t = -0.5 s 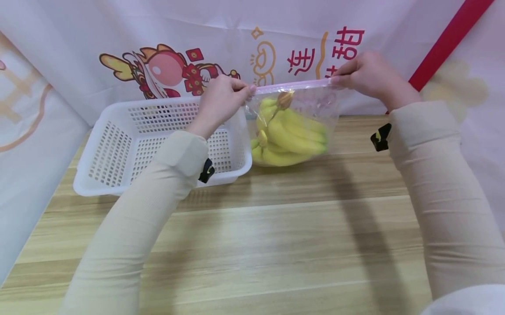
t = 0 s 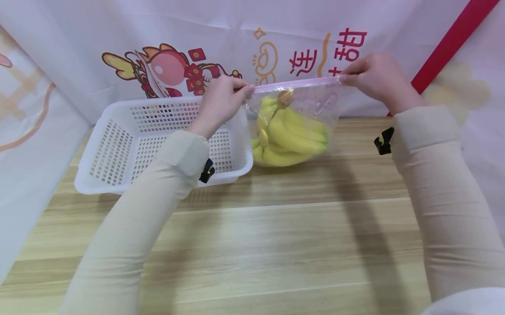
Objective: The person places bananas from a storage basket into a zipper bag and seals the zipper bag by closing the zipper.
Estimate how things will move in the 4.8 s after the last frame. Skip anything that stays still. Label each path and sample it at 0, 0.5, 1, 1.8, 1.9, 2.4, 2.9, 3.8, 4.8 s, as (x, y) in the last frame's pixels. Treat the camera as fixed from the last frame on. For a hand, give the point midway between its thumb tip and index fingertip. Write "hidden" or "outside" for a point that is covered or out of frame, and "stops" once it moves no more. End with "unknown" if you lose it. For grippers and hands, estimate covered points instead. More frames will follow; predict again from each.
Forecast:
bunch of yellow bananas: (289, 135) (289, 134) (289, 133) (290, 130) (291, 130) (290, 128) (291, 127) (294, 127) (302, 129)
left hand: (251, 88) (248, 88) (244, 85) (245, 100) (248, 103) (253, 112) (261, 123) (266, 127) (275, 119)
right hand: (336, 77) (346, 76) (341, 79) (339, 82) (340, 84) (323, 113) (311, 125) (307, 132) (325, 119)

